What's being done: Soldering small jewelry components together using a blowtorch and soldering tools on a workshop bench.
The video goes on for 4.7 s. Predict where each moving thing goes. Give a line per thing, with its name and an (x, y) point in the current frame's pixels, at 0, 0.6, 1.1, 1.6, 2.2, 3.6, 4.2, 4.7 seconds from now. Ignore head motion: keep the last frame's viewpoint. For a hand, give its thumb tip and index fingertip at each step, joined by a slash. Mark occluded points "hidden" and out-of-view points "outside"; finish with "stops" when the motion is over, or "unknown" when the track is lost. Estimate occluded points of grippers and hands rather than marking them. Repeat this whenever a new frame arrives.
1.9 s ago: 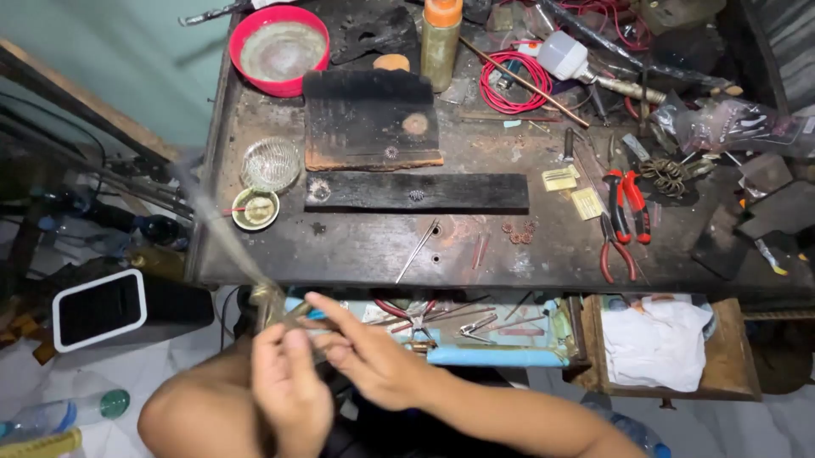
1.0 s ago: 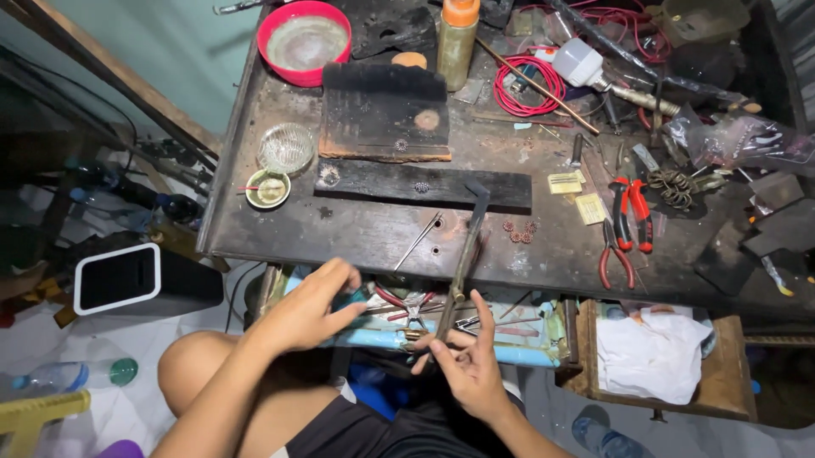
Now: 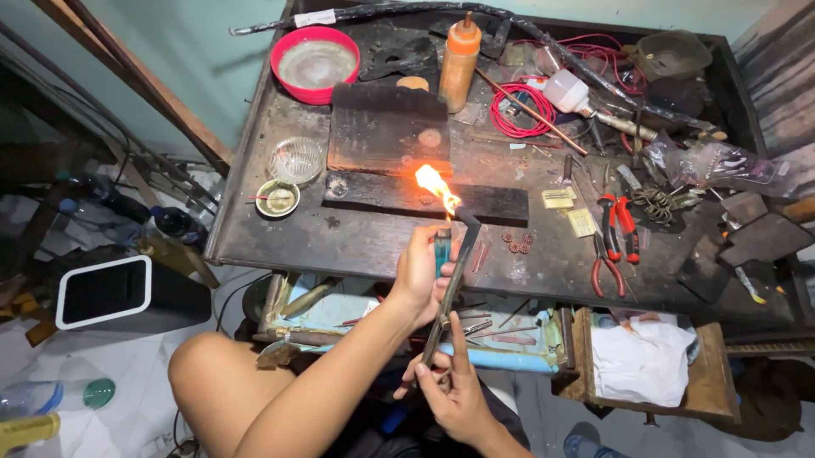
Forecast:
metal blowtorch: (450, 295) (403, 280) (379, 275) (385, 272) (387, 269) stops
blue lighter: (442, 252) (327, 297) stops
steel tweezers: (425, 248) (425, 248) (425, 248) (424, 258) (442, 273) (446, 220) stops
left hand: (439, 228)/(450, 256) (379, 321)/(375, 306) (370, 314)/(370, 302) (377, 311)/(377, 300) stops
right hand: (419, 371)/(456, 315) (383, 355)/(413, 298) (410, 302)/(406, 268) (409, 283)/(413, 287) (428, 301)/(451, 271) (465, 240)/(464, 238) stops

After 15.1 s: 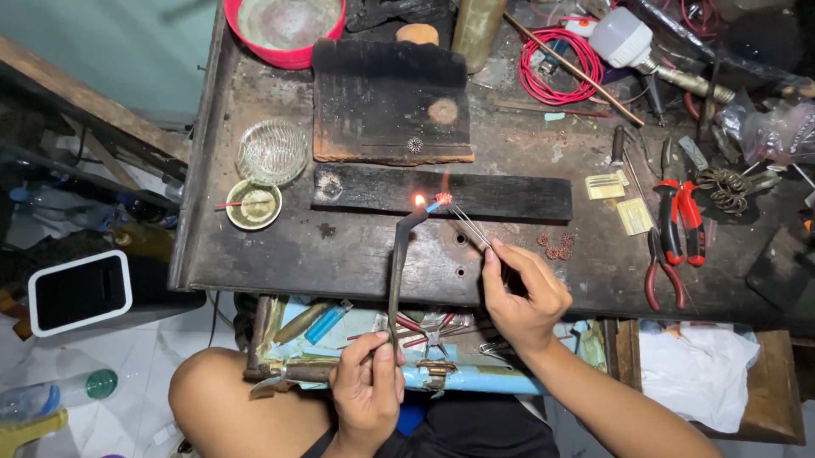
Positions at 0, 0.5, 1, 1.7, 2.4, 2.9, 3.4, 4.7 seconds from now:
metal blowtorch: (395, 293) (396, 293) (401, 284) (401, 281) (113, 148) hidden hidden hidden
steel tweezers: (472, 229) (473, 229) (472, 228) (470, 229) (460, 244) (466, 241) (459, 236) (415, 185)
left hand: (387, 353)/(388, 337) (390, 351)/(388, 337) (394, 346)/(395, 328) (395, 336)/(394, 322) (110, 173)/(112, 154) (90, 216)/(80, 199) (481, 262)/(463, 292) (399, 183)/(404, 179)
right hand: (494, 250)/(494, 247) (493, 249)/(495, 247) (492, 251)/(494, 247) (491, 251)/(494, 247) (479, 262)/(482, 258) (478, 263)/(484, 263) (476, 273)/(484, 278) (472, 269)/(473, 269)

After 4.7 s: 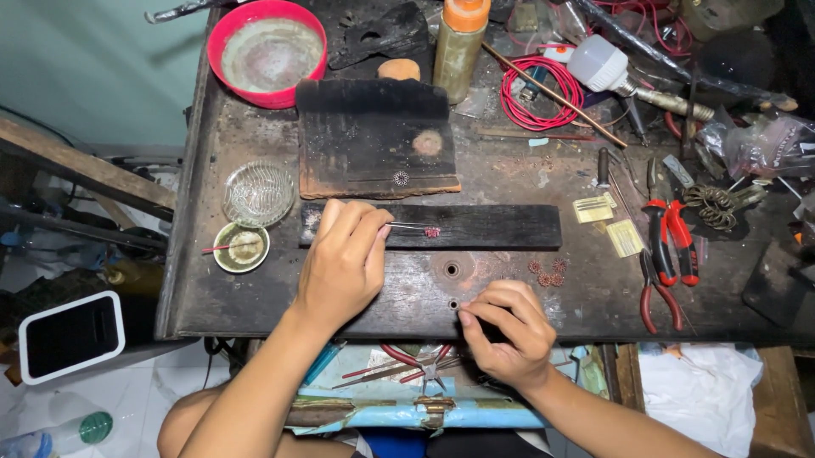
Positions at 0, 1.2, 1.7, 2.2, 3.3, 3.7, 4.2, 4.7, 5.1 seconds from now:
steel tweezers: (400, 226) (395, 223) (394, 218) (394, 219) (393, 221) (394, 222) (388, 218) (356, 304) (359, 304)
left hand: (384, 226)/(389, 221) (370, 220)/(382, 221) (370, 213)/(381, 216) (371, 215)/(382, 216) (369, 218)/(381, 220) (371, 221)/(381, 221) (367, 221)/(377, 217) (363, 301)/(361, 302) (351, 312)/(352, 308)

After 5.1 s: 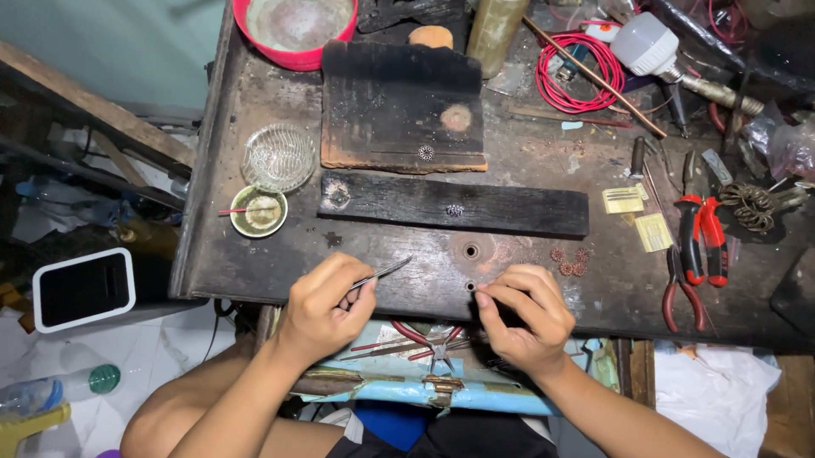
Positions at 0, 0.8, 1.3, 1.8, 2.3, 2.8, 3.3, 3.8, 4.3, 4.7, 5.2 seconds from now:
steel tweezers: (378, 275) (383, 279) (383, 277) (383, 274) (383, 275) (401, 300) (385, 307) (416, 311) (421, 307) (422, 295) (418, 295)
left hand: (370, 282)/(371, 279) (380, 282)/(384, 283) (377, 279)/(383, 281) (379, 276)/(384, 279) (380, 278)/(385, 279) (394, 306)/(399, 305) (378, 322)/(374, 315) (418, 334)/(428, 348) (421, 326)/(430, 341) (419, 315)/(429, 335) (415, 315)/(424, 334)

